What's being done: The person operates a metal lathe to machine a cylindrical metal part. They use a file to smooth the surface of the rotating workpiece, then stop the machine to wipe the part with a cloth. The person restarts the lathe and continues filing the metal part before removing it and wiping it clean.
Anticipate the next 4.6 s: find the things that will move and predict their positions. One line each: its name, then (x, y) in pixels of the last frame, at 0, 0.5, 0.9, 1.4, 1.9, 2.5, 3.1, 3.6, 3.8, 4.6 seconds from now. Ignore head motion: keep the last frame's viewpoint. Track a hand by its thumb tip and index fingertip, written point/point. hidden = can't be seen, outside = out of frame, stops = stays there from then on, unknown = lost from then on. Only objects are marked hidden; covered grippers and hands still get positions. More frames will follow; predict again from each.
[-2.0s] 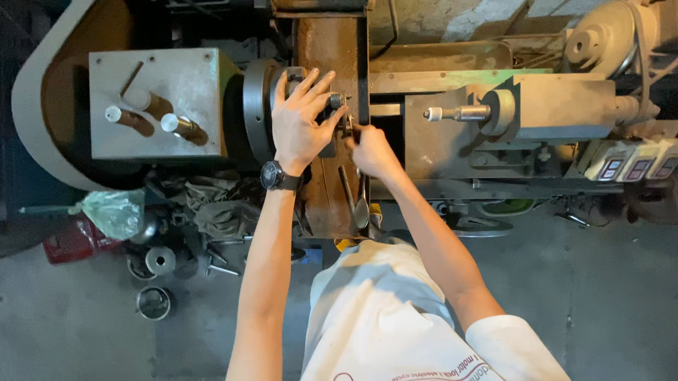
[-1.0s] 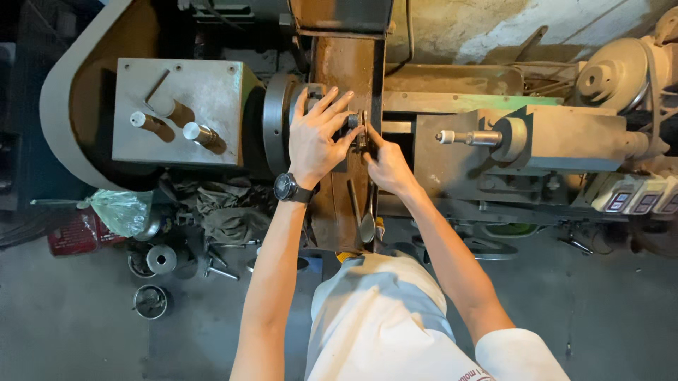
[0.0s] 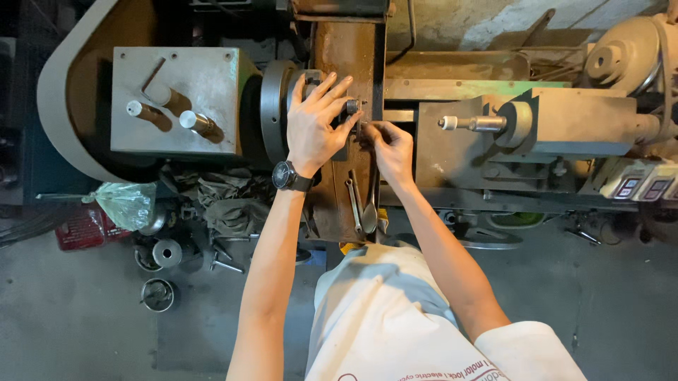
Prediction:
steel connecting rod: (352, 108) (351, 108) (350, 107) (409, 201) (360, 273) (301, 293) (265, 338) outside outside outside
olive green rag: (233, 201) (233, 201) (233, 201) (233, 201) (233, 201) (233, 201) (213, 219) (228, 323) outside outside
left hand: (359, 110)/(351, 104) (363, 111)/(353, 103) (362, 111)/(352, 102) (397, 239)/(397, 228) (354, 264)/(359, 259) (312, 283)/(325, 286) (268, 322)/(279, 314) outside outside outside
right hand: (368, 129)/(363, 128) (367, 108)/(371, 89) (366, 133)/(378, 112) (409, 202)/(394, 192) (346, 282)/(349, 274) (313, 249)/(303, 231) (219, 209)/(222, 204) (226, 314)/(199, 276) (238, 367)/(221, 367) outside

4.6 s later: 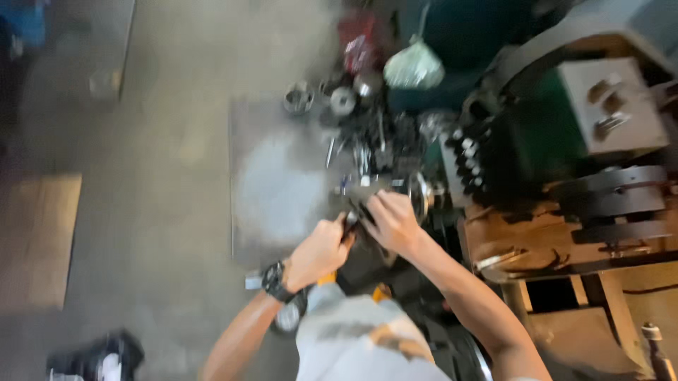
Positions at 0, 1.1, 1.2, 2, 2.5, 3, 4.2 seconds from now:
steel connecting rod: (349, 222) (375, 197) (379, 196) (346, 202) (402, 234) (424, 249) (422, 267)
olive green rag: (375, 220) (381, 212) (380, 195) (429, 285) (425, 278) (428, 272) (433, 322)
left hand: (355, 230)/(350, 228) (359, 208)/(363, 207) (361, 206)/(370, 201) (354, 200)/(360, 206) (397, 235)/(400, 242) (414, 251)/(426, 249) (419, 260)/(427, 276)
right hand: (359, 212)/(368, 211) (392, 204)/(403, 192) (389, 196)/(394, 189) (394, 263)/(416, 253) (411, 298)/(441, 291) (430, 266)/(470, 257) (456, 337)/(469, 337)

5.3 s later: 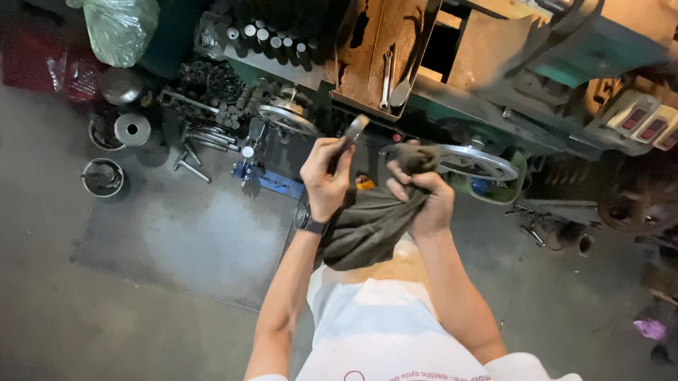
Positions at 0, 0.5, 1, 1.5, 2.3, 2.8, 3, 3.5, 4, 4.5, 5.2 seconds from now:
steel connecting rod: (347, 139) (406, 239) (411, 254) (430, 246) (355, 190) (303, 164) (251, 199) (240, 219) (266, 203) (280, 199) (339, 162)
olive green rag: (376, 214) (430, 190) (431, 205) (426, 197) (436, 218) (357, 123) (291, 32) (252, 12) (277, 31) stops
shiny steel pin with roller bearing: hidden hidden hidden hidden hidden outside outside outside outside (336, 123) (354, 161)
left hand: (351, 152)/(350, 149) (413, 224)/(416, 226) (409, 233)/(416, 239) (411, 239)/(420, 238) (366, 199)/(368, 198) (315, 178)/(311, 173) (261, 202)/(255, 195) (252, 210)/(253, 206) (271, 194)/(267, 184) (263, 190)/(266, 169) (332, 170)/(328, 141)
right hand: (412, 180)/(411, 142) (450, 193)/(454, 162) (460, 199)/(469, 182) (452, 202)/(457, 185) (500, 200)/(498, 182) (367, 118)/(387, 73) (300, 9)/outside outside outside (340, 122)/(334, 112) (351, 170)/(351, 154)

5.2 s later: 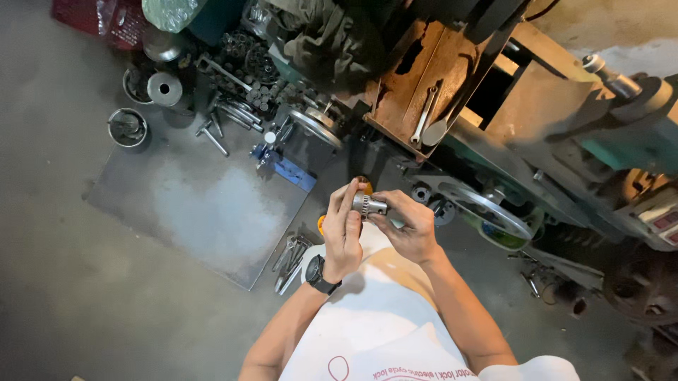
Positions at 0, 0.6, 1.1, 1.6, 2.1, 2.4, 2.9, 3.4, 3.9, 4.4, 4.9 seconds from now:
steel connecting rod: (359, 204) (361, 200) (384, 207) (380, 211) (378, 206) (369, 209) (389, 241) (375, 237) (358, 211) (353, 236) (349, 255)
shiny steel pin with roller bearing: (374, 206) (375, 197) (403, 208) (395, 211) (389, 198) (378, 219) (389, 212) (381, 215) (366, 224) (362, 237) hidden
left hand: (351, 213)/(354, 179) (360, 206)/(357, 177) (386, 212)/(388, 195) (381, 216)/(383, 199) (377, 212)/(376, 187) (363, 197)/(372, 178) (348, 261)/(365, 197) (353, 229)/(355, 184) (336, 236)/(332, 183) (350, 244)/(352, 219) (349, 258)/(354, 256)
right hand: (369, 212)/(373, 198) (371, 203)/(373, 190) (419, 187)/(383, 197) (409, 192)/(385, 203) (404, 181)/(394, 206) (386, 201)/(380, 226) (401, 196)/(396, 220) (395, 203)/(394, 227) (381, 209)/(377, 235) (373, 221)/(374, 248) (364, 246)/(346, 257)

